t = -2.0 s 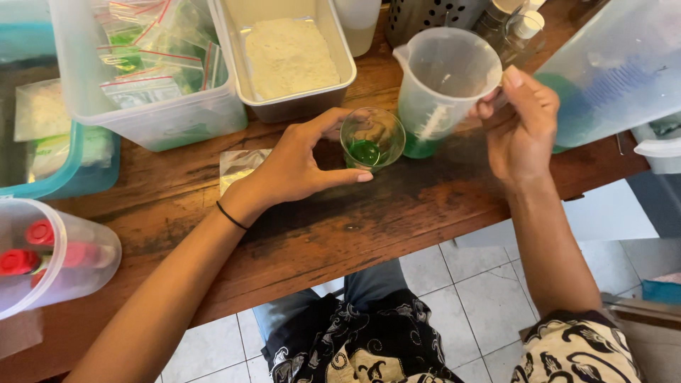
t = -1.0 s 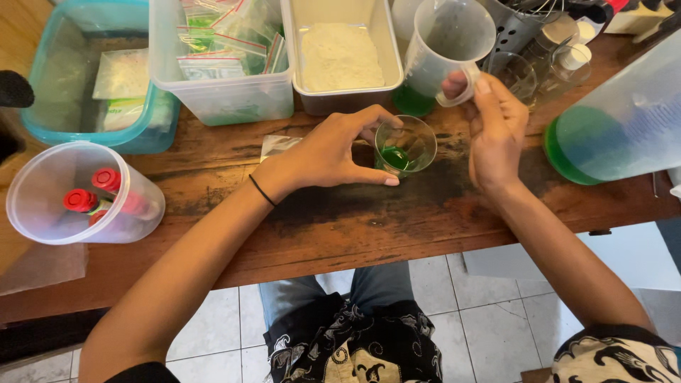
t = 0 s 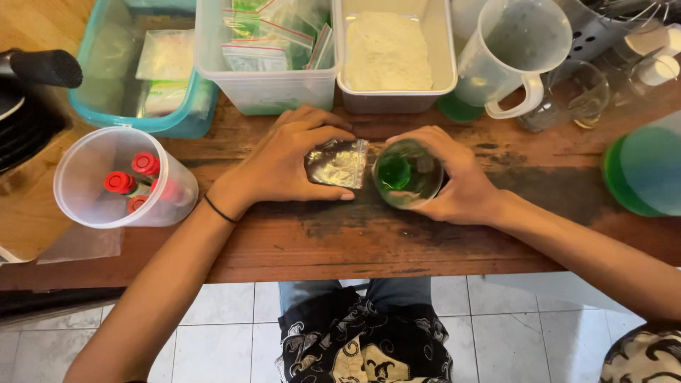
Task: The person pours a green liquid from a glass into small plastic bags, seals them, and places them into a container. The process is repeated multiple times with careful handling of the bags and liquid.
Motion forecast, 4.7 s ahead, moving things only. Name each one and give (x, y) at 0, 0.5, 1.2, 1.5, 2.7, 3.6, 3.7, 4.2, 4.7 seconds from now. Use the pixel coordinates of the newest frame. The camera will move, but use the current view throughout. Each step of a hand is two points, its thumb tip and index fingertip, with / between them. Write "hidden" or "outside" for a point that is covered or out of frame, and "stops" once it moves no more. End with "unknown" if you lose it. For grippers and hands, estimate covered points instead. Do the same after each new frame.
clear drinking glass with green liquid: (405, 173) (427, 168) (425, 164) (422, 174) (420, 172) (418, 177) (416, 172) stops
right hand: (385, 201)/(390, 143) (404, 205)/(406, 146) (403, 200)/(403, 141) (402, 208)/(402, 150) (397, 214)/(399, 149) (400, 212)/(402, 151) (399, 203)/(401, 143) (400, 214)/(401, 152) (403, 211)/(402, 147)

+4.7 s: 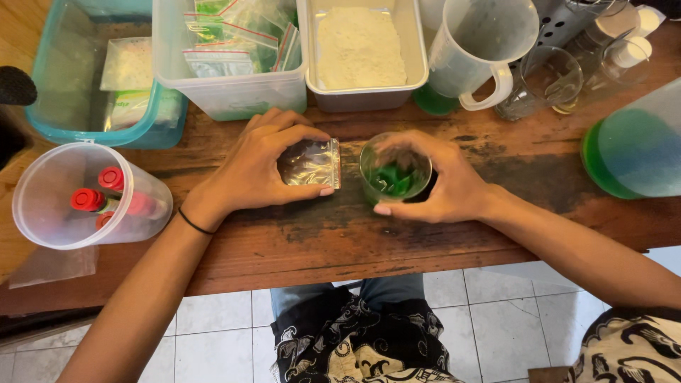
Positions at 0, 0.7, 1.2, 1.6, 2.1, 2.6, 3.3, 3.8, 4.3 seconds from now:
clear drinking glass with green liquid: (394, 170) (394, 172) (393, 175) (395, 167) (393, 176) (387, 186) (393, 174) (392, 190) (409, 173)
right hand: (379, 211)/(374, 146) (377, 212)/(370, 148) (376, 214)/(372, 154) (381, 204)/(378, 144) (378, 210)/(368, 151) (374, 222)/(370, 161) (376, 211)/(372, 150) (378, 225)/(369, 165) (394, 213)/(387, 150)

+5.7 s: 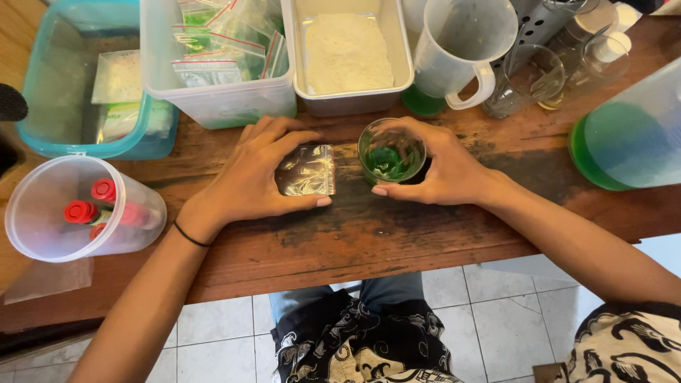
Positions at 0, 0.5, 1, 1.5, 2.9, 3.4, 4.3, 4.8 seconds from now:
clear drinking glass with green liquid: (390, 152) (392, 154) (449, 153) stops
small clear zip bag: (306, 170) (306, 169) (292, 160) (293, 159) (299, 172) (300, 174) (304, 177) (296, 166)
left hand: (326, 206)/(321, 140) (323, 202)/(325, 142) (311, 172)/(309, 146) (307, 162)/(306, 155) (311, 156)/(307, 165) (310, 165)/(308, 166) (331, 219)/(323, 149) (329, 194)/(318, 142)
right hand: (376, 189)/(373, 132) (380, 190)/(374, 132) (429, 197)/(448, 116) (379, 271)/(368, 235) (332, 150)/(321, 151) (331, 156)/(323, 149) (330, 155)/(324, 156) (323, 165)/(321, 153)

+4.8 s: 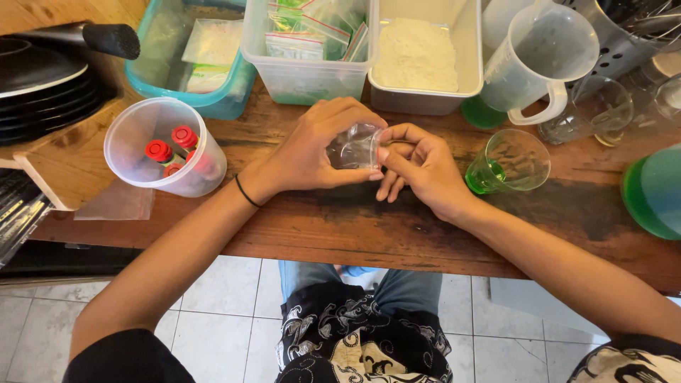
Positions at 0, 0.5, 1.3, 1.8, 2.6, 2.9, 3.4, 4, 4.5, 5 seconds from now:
clear drinking glass with green liquid: (509, 164) (509, 164) (509, 164) (509, 164) (509, 164) (509, 164) (509, 164) (509, 164) (512, 164) (493, 145)
small clear zip bag: (355, 148) (354, 147) (361, 145) (362, 153) (362, 141) (361, 151) (365, 150) (369, 149) (366, 139) (366, 149)
left hand: (384, 177)/(386, 127) (378, 177)/(381, 120) (386, 175)/(388, 123) (388, 181)/(392, 132) (386, 171)/(385, 117) (388, 179)/(391, 128) (388, 182)/(395, 127) (385, 178)/(386, 131) (385, 169)/(384, 112) (392, 180)/(391, 126)
right hand: (379, 152)/(378, 142) (373, 163)/(373, 143) (384, 145)/(376, 143) (384, 139)/(377, 149) (403, 136)/(383, 142) (401, 140)/(382, 143) (406, 142)/(388, 144) (541, 218)/(555, 228) (484, 201)/(509, 131) (454, 178)/(482, 111)

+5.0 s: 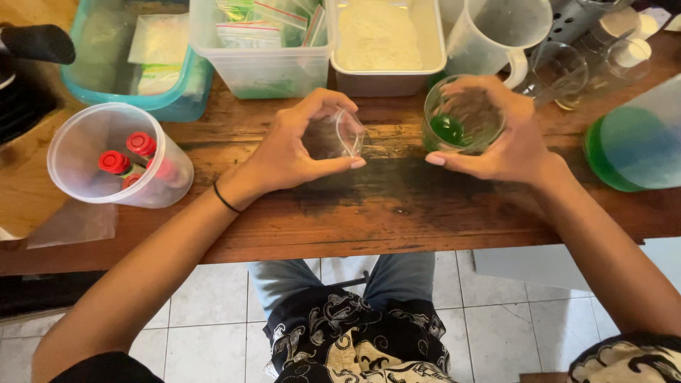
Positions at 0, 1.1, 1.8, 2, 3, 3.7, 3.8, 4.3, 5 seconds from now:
clear drinking glass with green liquid: (462, 117) (390, 120) (385, 120) (385, 119) (388, 120) stops
left hand: (367, 164)/(360, 109) (368, 165)/(355, 124) stops
right hand: (428, 155)/(448, 84) (373, 142)/(392, 88) (368, 141)/(390, 84) (368, 140)/(388, 84) (372, 141)/(389, 82) stops

